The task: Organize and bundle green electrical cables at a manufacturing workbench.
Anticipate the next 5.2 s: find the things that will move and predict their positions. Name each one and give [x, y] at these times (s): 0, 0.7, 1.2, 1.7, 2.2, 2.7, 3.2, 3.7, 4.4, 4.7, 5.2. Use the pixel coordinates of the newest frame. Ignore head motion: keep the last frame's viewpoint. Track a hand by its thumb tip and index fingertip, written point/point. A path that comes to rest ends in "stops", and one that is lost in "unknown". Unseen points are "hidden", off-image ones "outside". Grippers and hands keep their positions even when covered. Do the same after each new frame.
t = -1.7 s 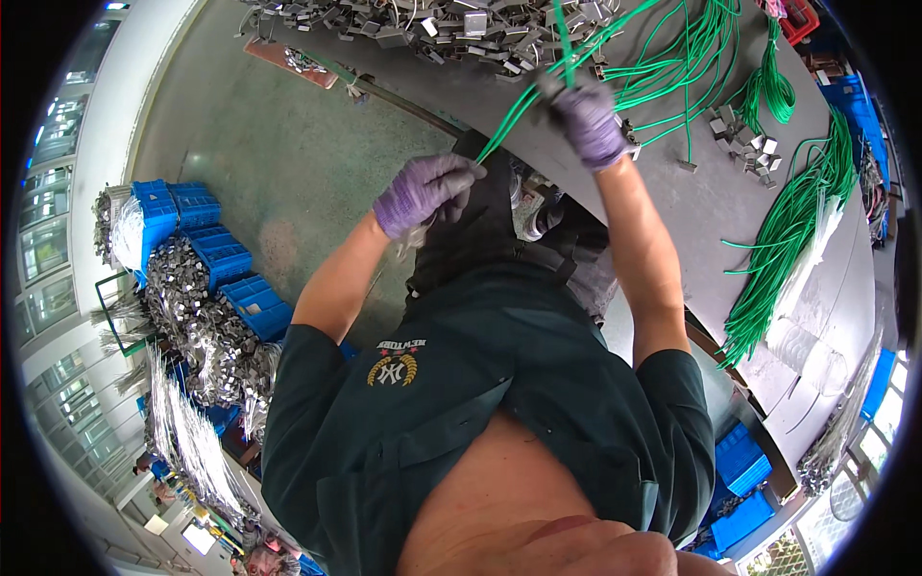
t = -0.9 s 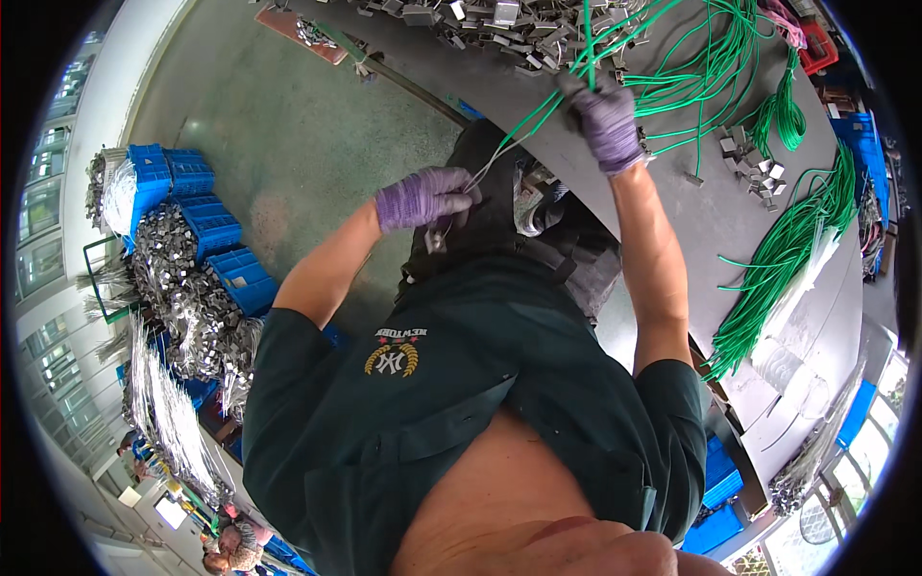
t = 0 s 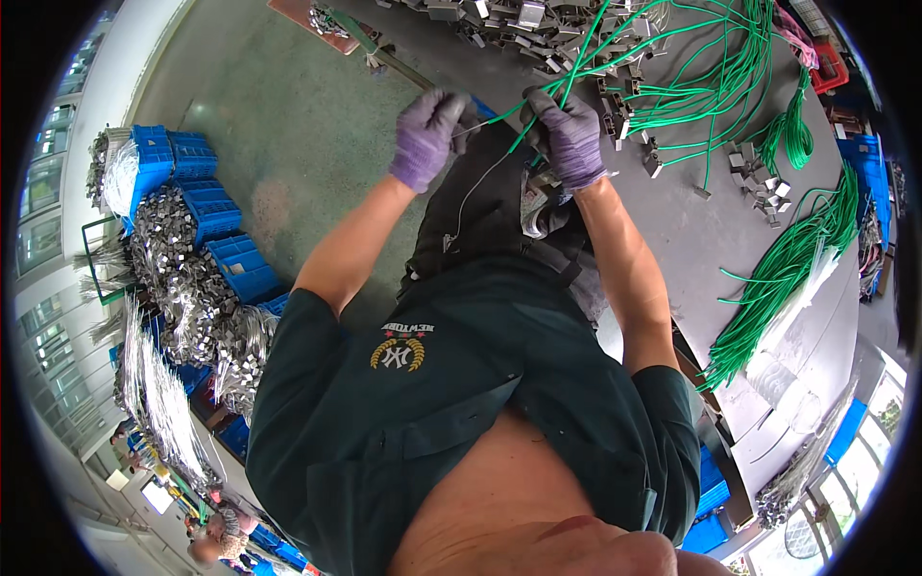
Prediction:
green-sleeved cable pair with metal clips: [569, 79] [602, 77] [582, 95] [576, 108] [598, 90] [615, 78] [610, 90] [675, 52] [736, 103] stops
single green sleeve: [586, 46] [608, 50] [576, 74] [565, 88] [561, 83] [556, 65] [579, 42] [746, 7] [705, 126] [688, 133] [683, 148]
left hand: [466, 106]/[472, 103] [460, 189]/[468, 191] [481, 174]/[490, 181] [446, 133]/[467, 132] [510, 123]/[499, 107] [543, 183]/[545, 157] [534, 195]/[536, 184] [512, 170]/[520, 147] [695, 183]/[689, 167] [687, 197]/[687, 193] [668, 193]/[665, 197]
right hand: [537, 94]/[528, 98] [582, 80]/[572, 85] [537, 122]/[529, 130] [521, 138]/[517, 157] [534, 135]/[531, 144] [532, 144]/[534, 148] [584, 129]/[574, 140] [778, 39]/[749, 9] [690, 167]/[680, 163] [660, 193]/[665, 184] [739, 290]/[735, 304]

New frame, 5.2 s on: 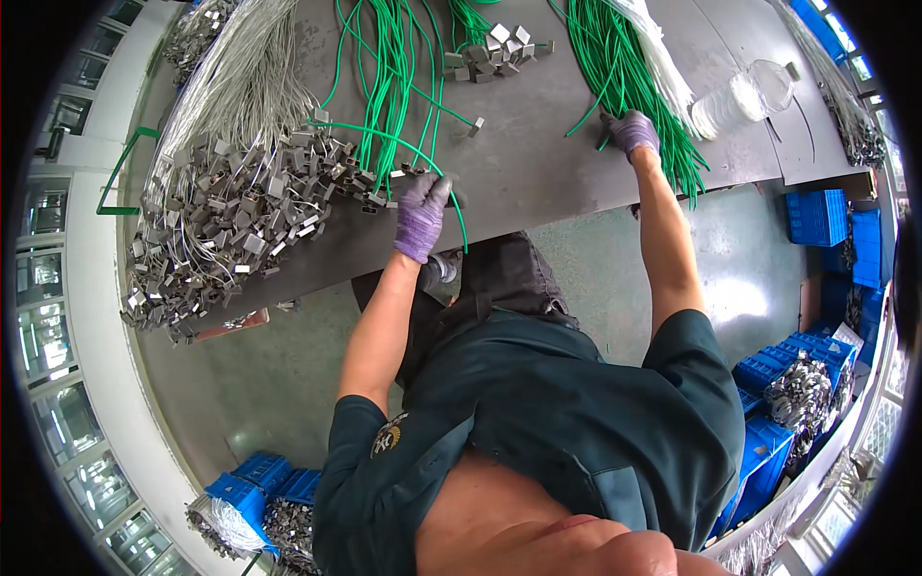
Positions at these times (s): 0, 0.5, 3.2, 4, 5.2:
small bunch of green sleeves: [617, 79] [595, 112] [417, 106] [417, 129] [396, 92]
left hand: [446, 180]/[454, 181] [474, 190]/[477, 200] [441, 121]/[445, 125] [424, 162]/[415, 145] [363, 179]/[349, 168]
right hand: [611, 114]/[628, 123] [591, 154]/[590, 162] [428, 106]/[418, 97] [413, 101]/[403, 103] [411, 122]/[405, 125]

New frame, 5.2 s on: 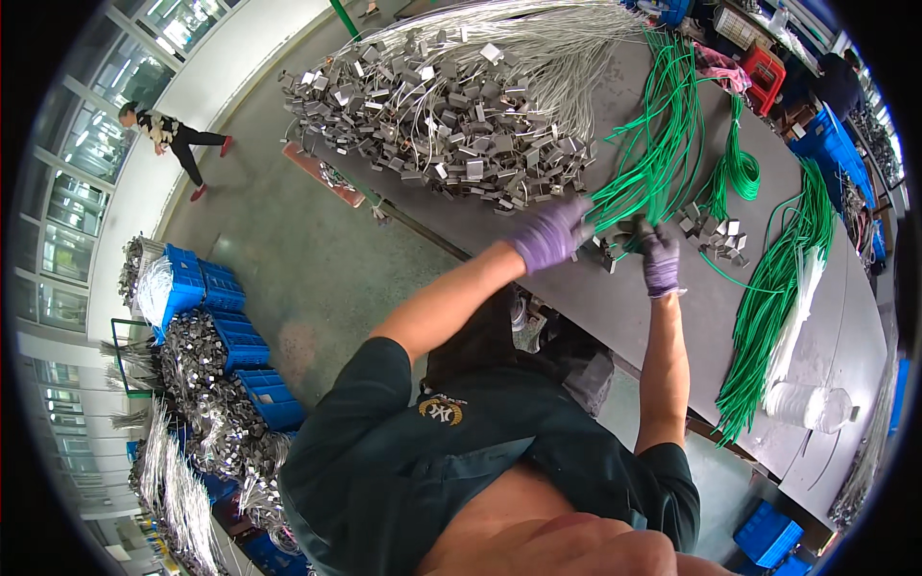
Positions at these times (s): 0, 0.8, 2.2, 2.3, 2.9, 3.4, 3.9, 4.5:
small bunch of green sleeves: [651, 194] [650, 207] [589, 132] [588, 131] [557, 138] [548, 138] [559, 136] [570, 147]
white wire pair with metal clips: hidden [501, 110] [491, 206] [487, 210] [449, 248] [445, 236] [471, 256] [483, 245]
left hand: [587, 223]/[586, 206] [514, 141]/[515, 127] [462, 301]/[463, 284] [459, 315]/[462, 299] [407, 388]/[410, 379] [423, 324]/[430, 317] [414, 375]/[417, 371] [437, 313]/[442, 319]
right hand: [641, 222]/[632, 218] [643, 245]/[636, 246] [538, 160]/[528, 160] [529, 155]/[518, 155] [499, 153]/[490, 153] [486, 155]/[477, 156] [503, 177]/[491, 181] [521, 187]/[511, 188]

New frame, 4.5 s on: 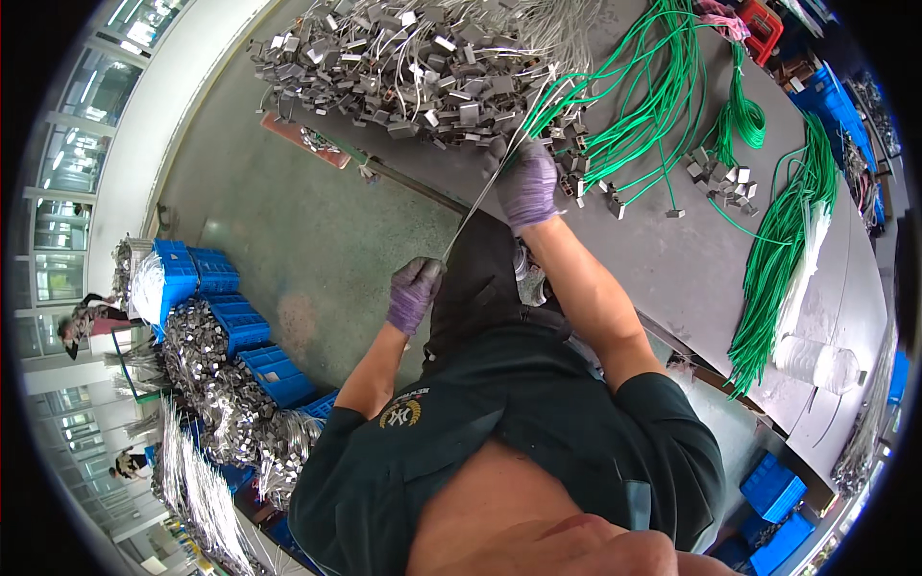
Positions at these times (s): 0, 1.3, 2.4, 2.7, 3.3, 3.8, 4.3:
small bunch of green sleeves: [573, 86] [627, 98] [586, 111] [593, 104] [606, 69] [572, 80] [579, 122]
white wire pair with metal clips: [483, 194] [516, 185] [485, 214] [497, 214] [500, 184] [504, 186] [525, 214]
left hand: [438, 271]/[444, 277] [445, 264]/[447, 273] [461, 250]/[468, 253] [452, 265]/[458, 267] [448, 270]/[455, 273] [470, 246]/[474, 253] [489, 243]/[491, 253]
right hand: [521, 131]/[510, 131] [591, 108]/[581, 109] [550, 140]/[553, 144] [569, 123]/[574, 122] [601, 66]/[593, 71] [585, 73]/[578, 75] [569, 129]/[571, 140]

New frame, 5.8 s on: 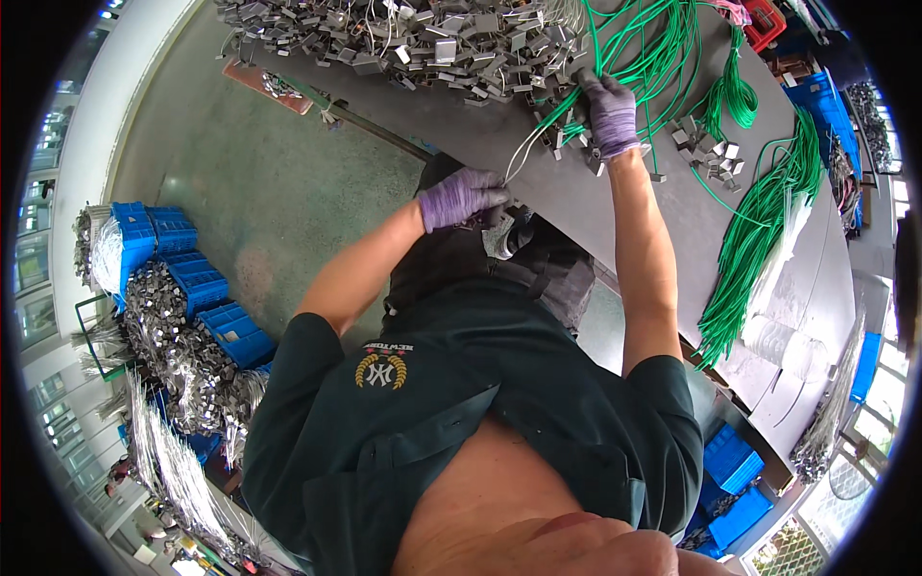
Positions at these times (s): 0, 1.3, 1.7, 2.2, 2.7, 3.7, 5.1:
small bunch of green sleeves: [583, 86] [566, 88] [587, 78] [561, 91] [624, 73] [606, 81] [604, 87]
white wire pair with metal clips: [519, 158] [497, 150] [519, 140] [510, 140] [582, 127] hidden hidden
left hand: [506, 197]/[506, 201] [483, 127]/[483, 115] [508, 163]/[511, 147] [513, 110]/[505, 129] [579, 126]/[578, 90] [530, 16]/[523, 9] [515, 11]/outside
right hand: [581, 73]/[575, 80] [541, 97]/[541, 113] [567, 85]/[561, 101] [521, 122]/[523, 135] [626, 97]/[619, 108] [610, 134]/[591, 147] [603, 141]/[591, 136]

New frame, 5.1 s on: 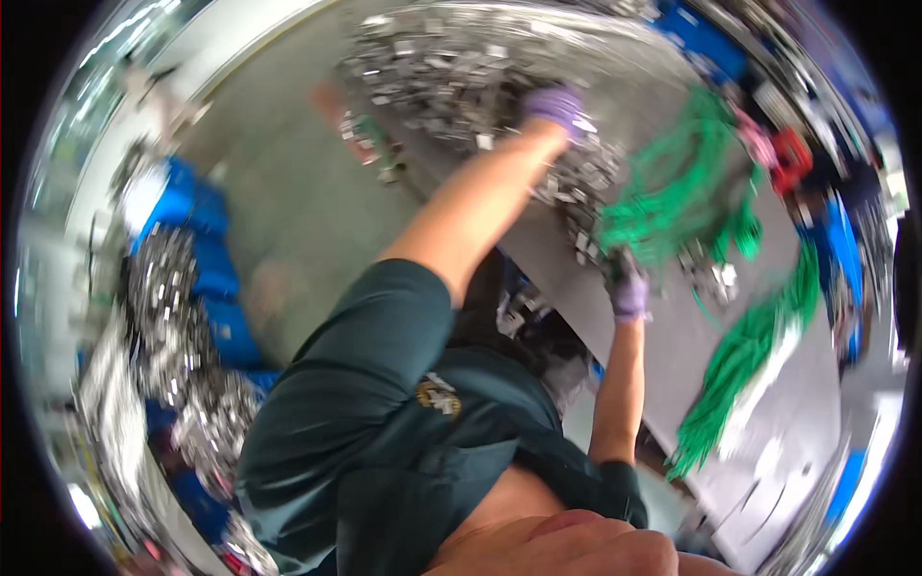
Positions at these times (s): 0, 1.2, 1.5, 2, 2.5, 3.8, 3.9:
small bunch of green sleeves: [634, 209] [643, 159] [617, 92] [619, 128] [613, 102] stops
white wires with metal clips: [555, 94] [542, 104] [532, 129] [527, 152] [492, 181] [451, 171] [445, 172]
left hand: [580, 131]/[568, 114] [503, 133]/[520, 102] [502, 164]/[524, 132] [519, 181]/[542, 171] [455, 260]/[480, 237] [339, 265]/[350, 251] [319, 275]/[327, 259]
right hand: [623, 254]/[614, 249] [608, 184]/[590, 183] [549, 119]/[546, 129] [567, 133]/[553, 134] [562, 114]/[547, 110] [546, 101]/[531, 100] [548, 101]/[534, 101]

